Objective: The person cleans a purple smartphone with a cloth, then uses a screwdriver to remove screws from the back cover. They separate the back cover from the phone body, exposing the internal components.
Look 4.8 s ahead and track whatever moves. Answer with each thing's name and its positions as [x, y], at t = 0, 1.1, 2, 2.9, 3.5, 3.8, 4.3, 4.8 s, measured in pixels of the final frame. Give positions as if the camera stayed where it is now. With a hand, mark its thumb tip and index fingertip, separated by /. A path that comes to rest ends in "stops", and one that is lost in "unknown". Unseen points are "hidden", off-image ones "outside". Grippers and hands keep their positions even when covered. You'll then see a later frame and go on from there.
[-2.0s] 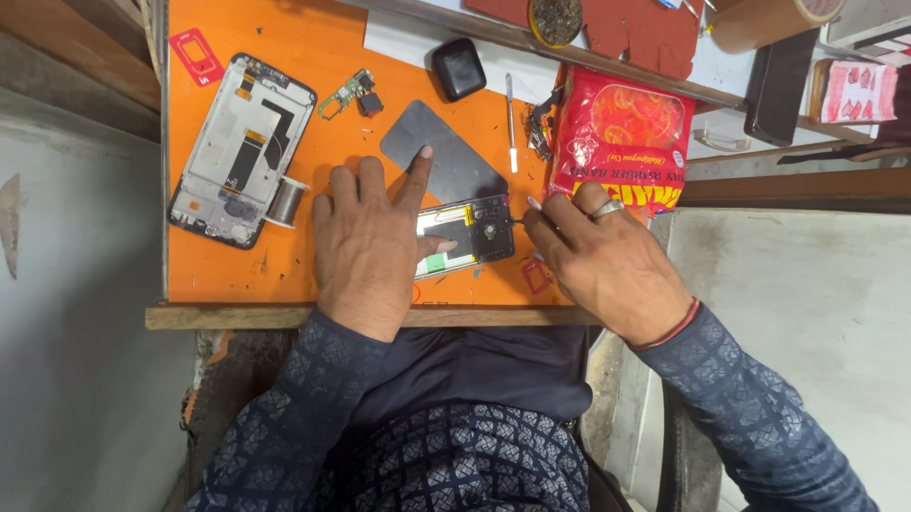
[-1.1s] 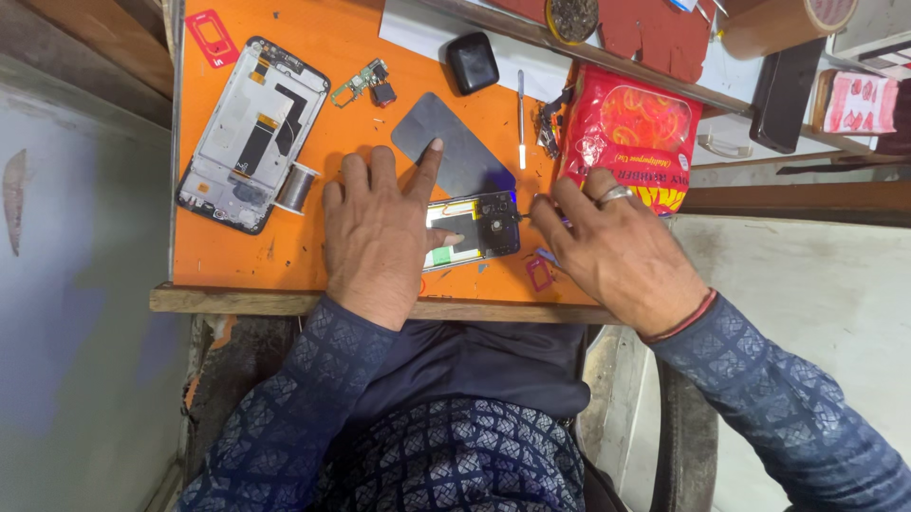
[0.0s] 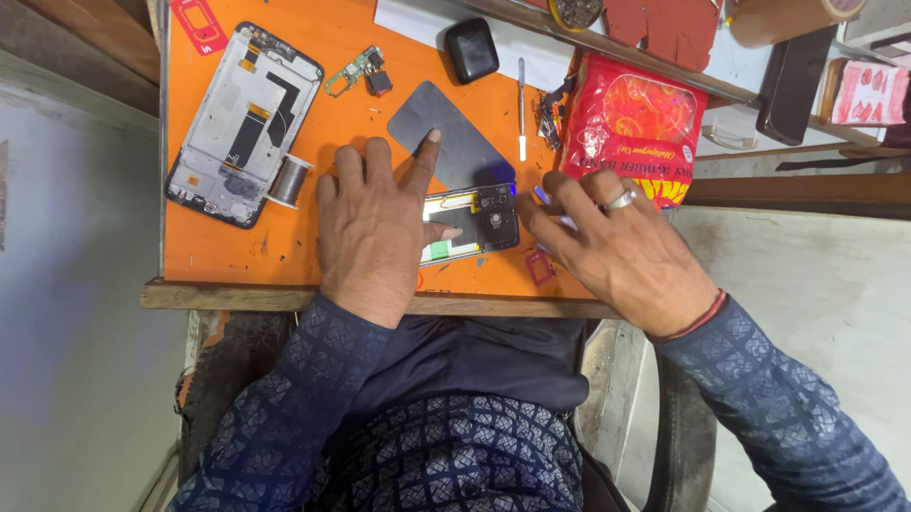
right hand: [577, 241]/[527, 194] [555, 250]/[520, 217] [529, 273]/[487, 226] [528, 256]/[484, 221] [534, 258]/[485, 204] [534, 250]/[494, 213] [548, 258]/[514, 217] [574, 259]/[535, 224]

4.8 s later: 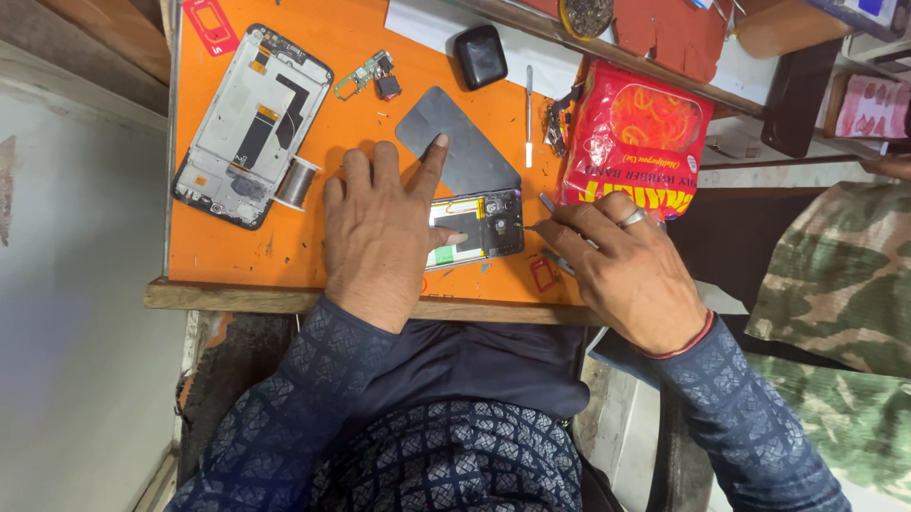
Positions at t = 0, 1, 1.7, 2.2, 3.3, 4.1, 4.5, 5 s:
small silver precision screwdriver: [534, 228] hidden hidden hidden [568, 253] [569, 248] [566, 247] [569, 240]
right hand: [584, 261]/[545, 225] [565, 263]/[527, 228] [577, 259]/[542, 215] [574, 259]/[552, 210] [564, 259]/[569, 248] [569, 253]/[575, 241] [566, 254]/[571, 245] [570, 242]/[573, 230]

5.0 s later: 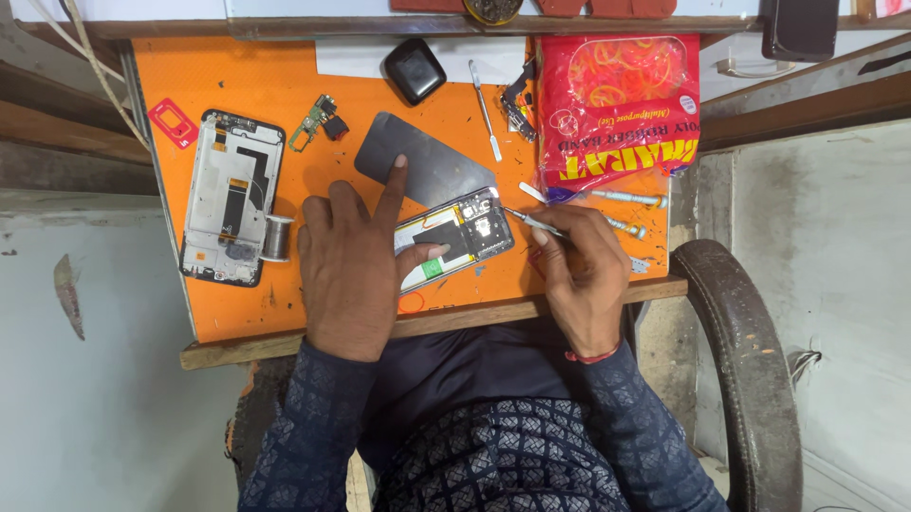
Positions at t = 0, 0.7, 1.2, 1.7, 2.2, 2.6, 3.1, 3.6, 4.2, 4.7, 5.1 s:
small silver precision screwdriver: [541, 226] [531, 217] [531, 219] [532, 217] [537, 218] [531, 219] [530, 223] [518, 216] stops
right hand: [543, 228]/[543, 216] [540, 220]/[539, 211] [545, 219]/[541, 216] [544, 217]/[543, 214] [548, 218]/[545, 214] [543, 220]/[541, 220] [542, 220]/[540, 220] [535, 224]/[527, 214] [532, 206]/[531, 207] stops

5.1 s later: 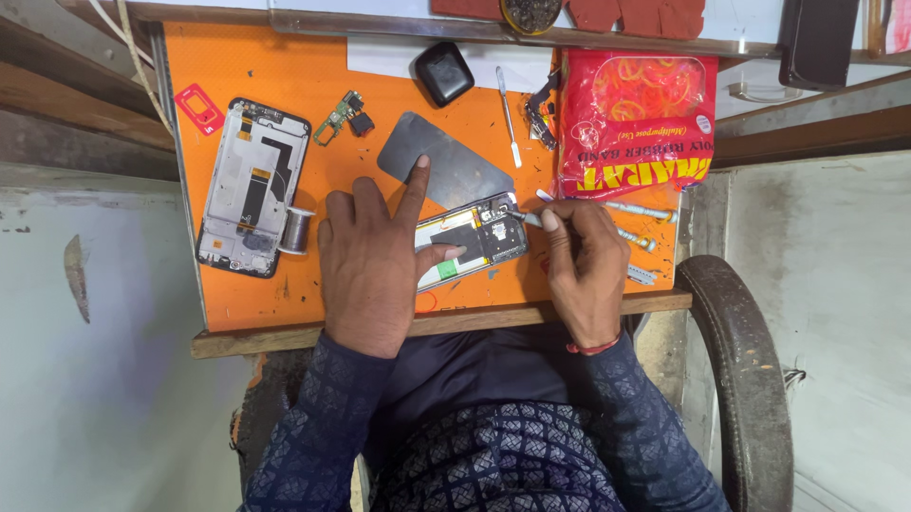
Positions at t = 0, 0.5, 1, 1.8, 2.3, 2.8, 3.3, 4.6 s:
small silver precision screwdriver: [537, 220] [538, 221] [538, 220] [522, 226] [526, 226] [522, 228] [521, 221] [548, 260]
right hand: [549, 212]/[549, 214] [550, 212]/[548, 212] [554, 211]/[552, 215] [536, 216]/[537, 219] [541, 214]/[541, 222] [535, 214]/[536, 221] [536, 219]/[537, 218] [584, 272]/[559, 258]

